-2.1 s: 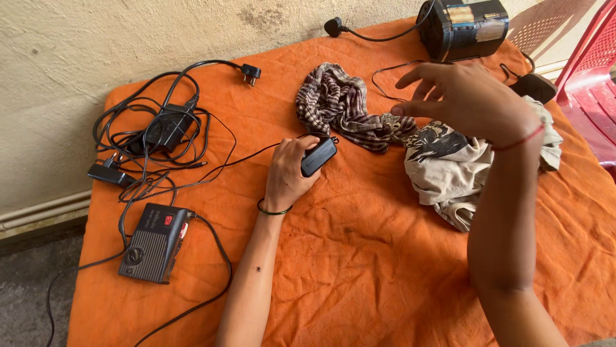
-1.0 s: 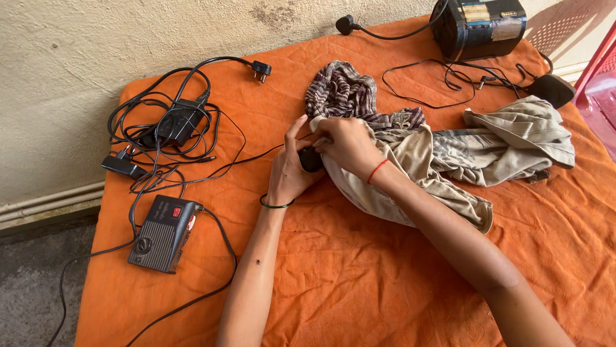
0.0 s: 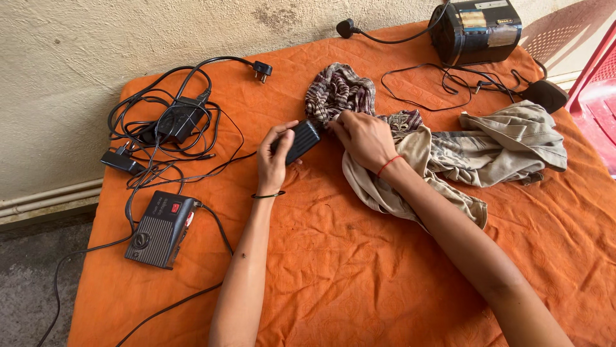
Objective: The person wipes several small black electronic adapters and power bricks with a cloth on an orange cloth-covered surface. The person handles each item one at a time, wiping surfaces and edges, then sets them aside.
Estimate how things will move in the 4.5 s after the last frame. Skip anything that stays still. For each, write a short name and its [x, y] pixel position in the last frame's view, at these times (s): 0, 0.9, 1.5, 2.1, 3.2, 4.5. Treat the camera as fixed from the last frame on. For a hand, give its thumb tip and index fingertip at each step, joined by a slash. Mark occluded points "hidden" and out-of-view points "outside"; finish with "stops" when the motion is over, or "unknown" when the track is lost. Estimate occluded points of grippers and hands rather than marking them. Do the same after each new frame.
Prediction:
black plug-in power adapter with thin cable: [298, 142] [317, 151] [314, 150] [308, 155] [408, 89] [343, 140]
beige cloth with dark print: [452, 159] [470, 169] [503, 135] [489, 149] stops
left hand: [290, 133]/[298, 123] [334, 164]/[318, 135] [302, 139]/[295, 123] [280, 146]/[273, 142] [148, 127]/[138, 142] [382, 166]/[373, 116]
right hand: [332, 123]/[345, 125] [419, 133]/[426, 105] [548, 91]/[550, 106] [303, 170]/[301, 124] [414, 82]/[422, 71] [325, 115]/[324, 121]

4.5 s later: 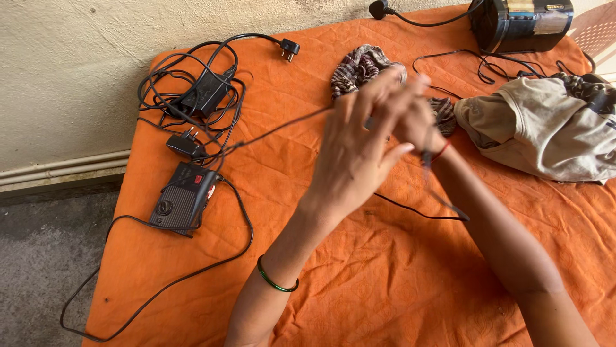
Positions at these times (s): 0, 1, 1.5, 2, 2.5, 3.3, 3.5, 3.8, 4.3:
black plug-in power adapter with thin cable: [373, 120] [354, 120] [360, 125] [361, 124] [360, 124] [364, 124] [360, 122] stops
maroon and white checkered cloth: [366, 70] [366, 70] [366, 70] [366, 70] [366, 70] [366, 70] [394, 85] stops
left hand: [413, 149]/[410, 94] [408, 151]/[432, 136] [335, 138]/[324, 103] [204, 95]/[201, 82] [238, 86]/[250, 75] [348, 127]/[337, 125] [371, 146]/[353, 143] [368, 141]/[353, 149] [334, 117]/[337, 117]
right hand: [356, 94]/[354, 101] [326, 159]/[314, 133] [444, 46]/[405, 66] outside [550, 28]/[535, 7] [433, 110]/[437, 106] [424, 107]/[431, 106] [436, 97]/[444, 93] [407, 78]/[415, 82]

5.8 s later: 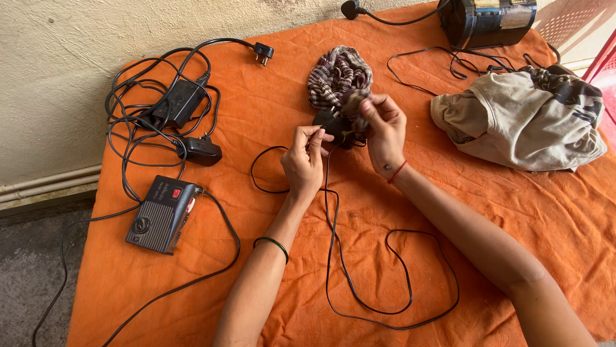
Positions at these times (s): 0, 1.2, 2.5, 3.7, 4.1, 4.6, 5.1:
maroon and white checkered cloth: [342, 87] [338, 86] [325, 92] [308, 82] [325, 81] [325, 85] [317, 84]
left hand: [321, 130]/[321, 131] [341, 123]/[335, 113] [293, 100]/[281, 98] [304, 112]/[283, 95] [243, 84]/[246, 95] outside [251, 94]/[210, 68]
right hand: [364, 105]/[363, 104] [333, 131]/[344, 120] [308, 80]/[316, 63] [304, 94]/[303, 79] [306, 95]/[312, 78] [315, 88]/[323, 70] [308, 92]/[317, 72]

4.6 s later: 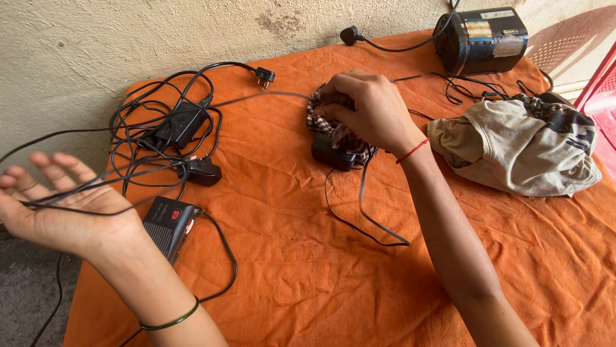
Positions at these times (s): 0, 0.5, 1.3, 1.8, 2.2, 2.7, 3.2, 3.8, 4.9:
maroon and white checkered cloth: [332, 116] [330, 116] [329, 115] [344, 140] [346, 122] [329, 119] [338, 135] stops
left hand: outside/[2, 172] [260, 123]/[221, 97] [207, 114]/[199, 135] [28, 140]/[55, 155] [49, 135]/[86, 144] [346, 105]/[321, 76] [228, 83]/[238, 81] [180, 99]/[195, 89] [193, 97]/[192, 92]
right hand: [320, 113]/[328, 96] [314, 118]/[323, 99] [298, 156]/[305, 139] [304, 226]/[311, 217] [340, 108]/[352, 104] [337, 90]/[352, 91] [307, 166]/[317, 151] [322, 124]/[320, 99] [320, 181]/[313, 173]

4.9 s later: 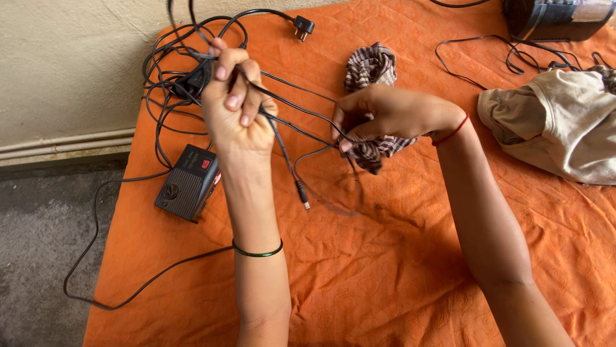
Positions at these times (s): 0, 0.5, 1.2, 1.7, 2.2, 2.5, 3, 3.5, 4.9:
black plug-in power adapter with thin cable: hidden [368, 122] [375, 112] [308, 86] [314, 83] [315, 84] [316, 82] [319, 81] [325, 71]
maroon and white checkered cloth: [373, 101] [399, 75] [433, 91] [413, 113] [408, 113] [411, 111] [412, 110] [410, 116] [411, 106]
left hand: [220, 45]/[219, 38] [262, 55]/[256, 63] [373, 129]/[366, 95] [315, 100]/[291, 80] [326, 99]/[322, 98] [337, 98]/[335, 99] [337, 93]/[336, 95] [322, 96]/[327, 104] [333, 99]/[304, 68]
right hand: [346, 146]/[340, 137] outside outside [365, 72]/[373, 69] [344, 96]/[342, 81] [347, 98]/[341, 82] [348, 97]/[349, 81] [359, 95]/[363, 85] [357, 72]/[352, 64]

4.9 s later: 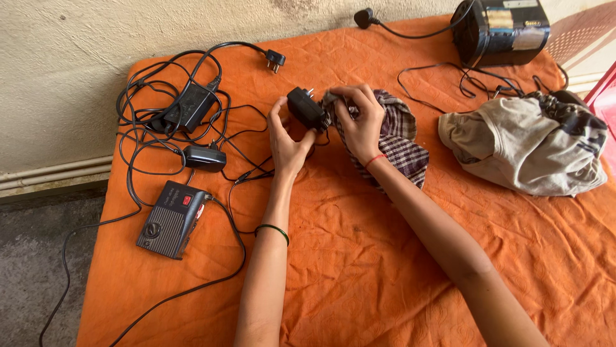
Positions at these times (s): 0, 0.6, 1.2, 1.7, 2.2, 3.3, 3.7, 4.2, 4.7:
black plug-in power adapter with thin cable: [306, 109] [295, 109] [298, 110] [304, 113] [304, 113] [387, 73] [411, 61] stops
beige cloth with dark print: [525, 145] [525, 145] [525, 145] [525, 145] [525, 145] [525, 145] [525, 145] [544, 149] [584, 194]
maroon and white checkered cloth: [388, 138] [377, 137] [368, 145] [374, 143] stops
left hand: [314, 130]/[285, 102] [317, 125]/[281, 99] [317, 128]/[281, 101] [279, 139]/[249, 116] [269, 123]/[259, 130] [289, 110]/[289, 109] [298, 126]/[298, 124] [297, 125]/[295, 127] [295, 122]/[293, 126]
right hand: [336, 106]/[331, 98] [318, 118]/[307, 115] [347, 118]/[336, 111] [336, 140]/[326, 118] [286, 150]/[273, 127] unknown

